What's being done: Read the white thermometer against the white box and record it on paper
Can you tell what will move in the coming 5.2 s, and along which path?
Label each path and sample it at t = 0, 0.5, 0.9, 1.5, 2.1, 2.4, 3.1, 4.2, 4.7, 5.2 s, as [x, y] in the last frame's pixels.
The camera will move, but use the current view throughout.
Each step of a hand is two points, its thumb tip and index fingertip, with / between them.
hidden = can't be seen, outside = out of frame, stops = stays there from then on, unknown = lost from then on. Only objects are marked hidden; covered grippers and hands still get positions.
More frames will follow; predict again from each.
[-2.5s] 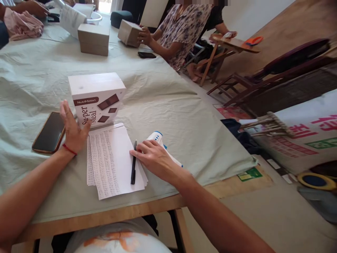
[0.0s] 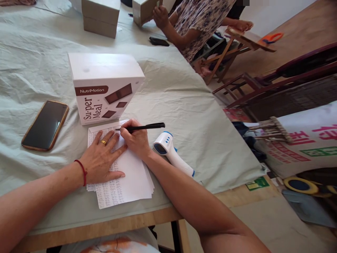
black pen: [141, 127] [141, 128] [142, 128] [144, 127] [144, 127] [145, 127] [148, 127] [148, 176] stops
white and blue infrared thermometer: [172, 153] [172, 153] [172, 153] [172, 153] [172, 153] [172, 153] [172, 153] [170, 148] [164, 130] [142, 135]
left hand: [124, 173]/[127, 145] [123, 173]/[127, 145] [123, 173]/[127, 145] [123, 173]/[126, 145] [122, 173]/[126, 145] [123, 172]/[126, 145] [123, 173]/[125, 146] [132, 204]/[141, 166] [130, 197]/[140, 157] [99, 114]/[82, 94]
right hand: [122, 130]/[123, 131] [122, 130]/[123, 131] [122, 130]/[123, 132] [123, 129]/[124, 130] [124, 129]/[125, 131] [124, 128]/[125, 131] [125, 127]/[126, 129] [162, 154]/[162, 139] [147, 137]/[146, 130] [127, 148]/[130, 145]

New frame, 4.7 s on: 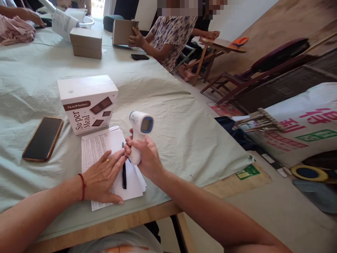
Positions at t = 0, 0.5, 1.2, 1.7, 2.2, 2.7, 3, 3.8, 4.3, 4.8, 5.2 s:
white Super Meal box: [88, 106] [90, 105] [101, 110] [101, 109] [92, 101] [86, 101] [82, 101] stops
black pen: [124, 167] [124, 167] [124, 167] [124, 167] [124, 167] [124, 167] [124, 167] [124, 167] [124, 167] [125, 161] [125, 126]
white and blue infrared thermometer: [139, 133] [123, 139] [119, 138] [119, 138] [122, 137] [122, 137] [124, 136] [141, 132] [143, 136] [140, 139] [140, 139]
left hand: [125, 198]/[130, 160] [91, 125]/[76, 110] [96, 124]/[85, 119] [97, 125]/[83, 119] [94, 121]/[77, 114] unknown
right hand: [130, 140]/[130, 135] [115, 152]/[119, 149] [112, 150]/[114, 150] [112, 148]/[114, 150] [114, 147]/[115, 151] [114, 146]/[116, 151] [116, 145]/[116, 148] [133, 132]/[133, 137] [139, 142]/[141, 136] [125, 148]/[119, 145] [112, 128]/[109, 131]

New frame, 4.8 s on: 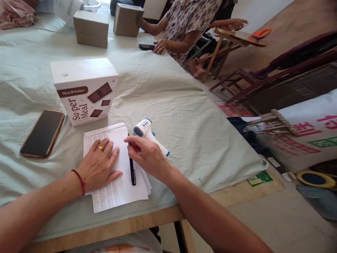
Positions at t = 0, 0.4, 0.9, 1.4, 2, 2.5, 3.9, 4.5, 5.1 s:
black pen: [131, 162] [133, 123] [134, 128] [133, 131] stops
right hand: [129, 147]/[123, 143] [116, 125]/[113, 127] [115, 133]/[116, 133] [116, 133]/[117, 135] stops

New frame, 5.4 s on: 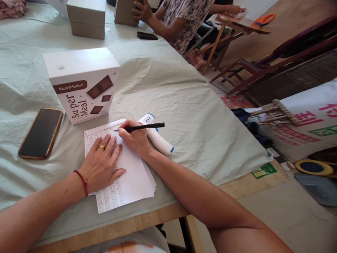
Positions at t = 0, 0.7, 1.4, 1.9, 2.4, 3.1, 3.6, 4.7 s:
white Super Meal box: [83, 87] [83, 87] [83, 87] [83, 87] [91, 97] [101, 110] stops
black pen: [140, 127] [138, 128] [141, 128] [133, 158] [131, 161] stops
white and blue infrared thermometer: [156, 136] [156, 136] [156, 136] [156, 136] [156, 136] [151, 128] [157, 109] [133, 150]
left hand: [125, 168]/[120, 145] [124, 168]/[120, 145] [124, 168]/[120, 145] [89, 129]/[83, 117] unknown
right hand: [120, 130]/[121, 132] [120, 131]/[121, 133] [120, 127]/[120, 129] [131, 145]/[121, 149] [123, 171]/[122, 152] [139, 147]/[140, 136] [145, 126]/[147, 119] [120, 156]/[119, 154]

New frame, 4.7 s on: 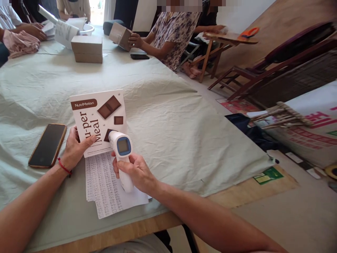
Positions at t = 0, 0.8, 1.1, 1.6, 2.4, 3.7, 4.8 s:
white Super Meal box: [100, 122] [99, 122] [98, 122] [101, 123] [94, 109] [95, 112] [95, 112]
black pen: [127, 168] [127, 168] [127, 168] [127, 168] [126, 165] [132, 141] [132, 141]
white and blue infrared thermometer: [122, 156] [143, 135] [150, 132] [141, 134] [145, 143] stops
left hand: [97, 135]/[86, 128] [97, 135]/[89, 128] [96, 134]/[87, 128] [98, 135]/[86, 129] [86, 130]/[71, 116] [125, 189]/[129, 164] [125, 188]/[128, 163]
right hand: [114, 162]/[115, 161] [131, 142]/[132, 143] [136, 136]/[136, 134] [141, 141]/[143, 142] [123, 152]/[115, 152] [115, 143]/[116, 144] [115, 144]/[116, 145]

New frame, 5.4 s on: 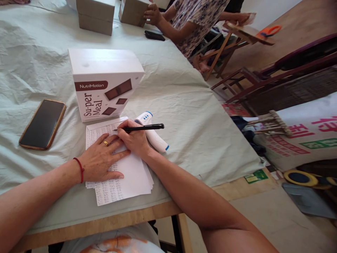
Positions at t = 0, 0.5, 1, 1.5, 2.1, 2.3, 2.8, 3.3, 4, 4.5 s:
white Super Meal box: [105, 86] [105, 86] [105, 86] [105, 86] [105, 86] [105, 86] [100, 84] [92, 76] [104, 100] [103, 99]
black pen: [139, 128] [140, 128] [142, 127] [142, 128] [141, 142] [134, 145] [131, 149] [130, 151] [130, 151] hidden
white and blue infrared thermometer: [152, 134] [152, 134] [152, 134] [152, 134] [152, 134] [152, 134] [152, 134] [152, 134] [147, 125] [139, 139]
left hand: [124, 176]/[130, 152] [124, 176]/[129, 152] [124, 176]/[130, 152] [124, 176]/[130, 152] [123, 170]/[124, 154] [102, 128]/[94, 129] [98, 110]/[81, 90] [84, 99]/[75, 93] [97, 110]/[87, 105] [100, 113]/[87, 106]
right hand: [119, 130]/[120, 131] [120, 130]/[121, 131] [122, 129]/[122, 130] [122, 130]/[123, 131] [126, 131]/[120, 130] [129, 134]/[117, 129] [132, 137]/[118, 136] [133, 138]/[117, 135] [144, 134]/[149, 132] [131, 148]/[130, 149]

